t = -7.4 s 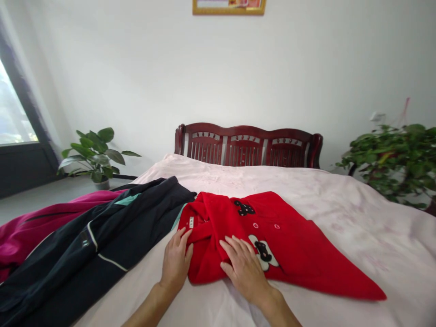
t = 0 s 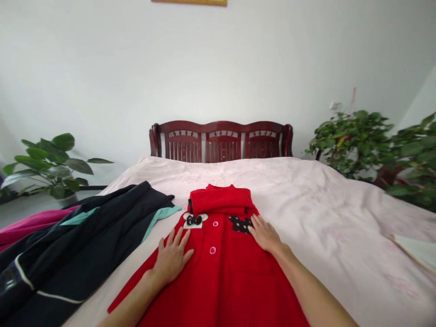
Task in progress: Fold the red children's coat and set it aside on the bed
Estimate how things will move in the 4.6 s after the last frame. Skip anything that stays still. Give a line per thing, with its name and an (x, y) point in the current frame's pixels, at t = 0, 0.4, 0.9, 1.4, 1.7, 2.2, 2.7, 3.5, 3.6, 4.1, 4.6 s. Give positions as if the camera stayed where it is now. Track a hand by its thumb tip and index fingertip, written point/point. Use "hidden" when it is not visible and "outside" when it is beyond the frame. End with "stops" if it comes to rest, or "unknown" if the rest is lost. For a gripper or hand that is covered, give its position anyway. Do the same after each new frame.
left hand: (189, 246)/(189, 230) (188, 263)/(191, 243) (178, 307)/(190, 278) (183, 312)/(191, 297) (206, 305)/(209, 274) (207, 306)/(209, 275) (208, 306)/(210, 275) (204, 305)/(209, 276) (203, 305)/(209, 276) outside/(226, 303) outside/(226, 307)
right hand: (249, 224)/(250, 214) (250, 227)/(252, 217) (262, 253)/(261, 236) (276, 276)/(268, 272) (216, 240)/(213, 243) (203, 237)/(200, 239) (203, 226)/(203, 229) (212, 222)/(210, 225) (228, 223)/(225, 226) (243, 245)/(243, 249) (231, 243)/(231, 246)

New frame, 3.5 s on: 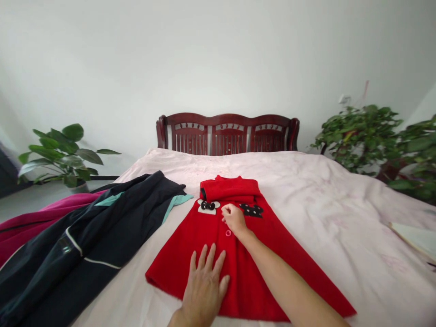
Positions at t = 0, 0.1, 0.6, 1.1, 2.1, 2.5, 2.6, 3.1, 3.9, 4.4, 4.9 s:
left hand: (223, 274)/(226, 252) (222, 273)/(226, 252) (230, 294)/(244, 271) (229, 296)/(243, 275) (229, 296)/(243, 275) (230, 296)/(243, 275) (231, 296)/(243, 274) (237, 297)/(243, 274) stops
right hand: (225, 208)/(223, 211) (240, 209)/(237, 212) (255, 228)/(254, 232) (244, 226)/(243, 229) (239, 224)/(238, 227) (239, 213)/(239, 217) (236, 213)/(236, 216) (234, 211)/(233, 213) (230, 218)/(230, 219) (225, 226)/(226, 230) (216, 229)/(217, 232)

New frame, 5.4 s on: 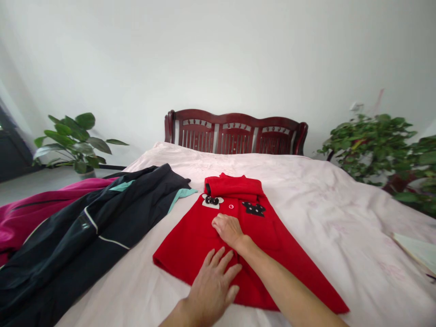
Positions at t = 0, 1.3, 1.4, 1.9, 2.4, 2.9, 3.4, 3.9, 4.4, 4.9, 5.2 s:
red children's coat: (234, 235) (234, 235) (234, 235) (234, 235) (234, 235) (235, 236) (232, 235) (235, 236) (235, 229) (242, 229) (240, 252)
left hand: (237, 287)/(243, 266) (240, 287)/(242, 265) (241, 287)/(243, 261) (240, 289)/(242, 265) (172, 235)/(172, 226) (162, 242)/(164, 229) (165, 249)/(176, 230) (178, 244)/(193, 232) (189, 233)/(205, 231) (200, 209)/(207, 206) (180, 281)/(199, 272)
right hand: (215, 223)/(215, 225) (195, 221)/(195, 223) (191, 222)/(191, 224) (210, 205)/(209, 206) (315, 233)/(312, 237) (319, 252)/(306, 255) unknown

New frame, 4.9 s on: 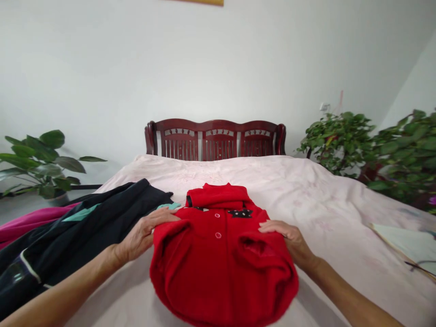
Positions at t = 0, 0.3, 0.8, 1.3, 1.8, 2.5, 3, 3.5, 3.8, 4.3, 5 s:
red children's coat: (221, 247) (222, 273) (222, 282) (229, 236) (218, 221) (216, 197) (223, 239) (223, 236) (217, 228) (220, 233) (219, 234)
left hand: (167, 233)/(181, 226) outside/(173, 311) outside/(173, 320) (169, 215)/(177, 212) unknown
right hand: (271, 236)/(262, 235) (297, 317)/(282, 310) (289, 318)/(269, 295) unknown

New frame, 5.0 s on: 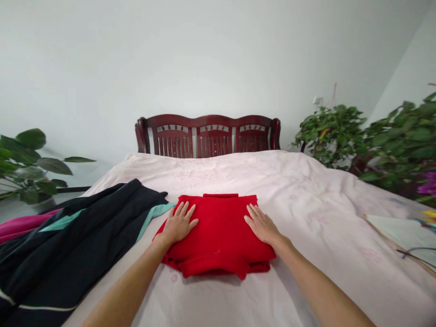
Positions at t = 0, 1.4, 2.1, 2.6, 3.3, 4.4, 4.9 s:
left hand: (196, 220)/(195, 205) (197, 231)/(190, 214) (197, 230)/(190, 214) (197, 230)/(190, 214) (193, 230)/(191, 216) outside (181, 277)/(191, 254)
right hand: (245, 216)/(247, 206) (254, 185)/(252, 189) (221, 215)/(220, 218) (219, 256)/(216, 264) (218, 237)/(215, 226) (222, 236)/(219, 220) (222, 249)/(215, 240)

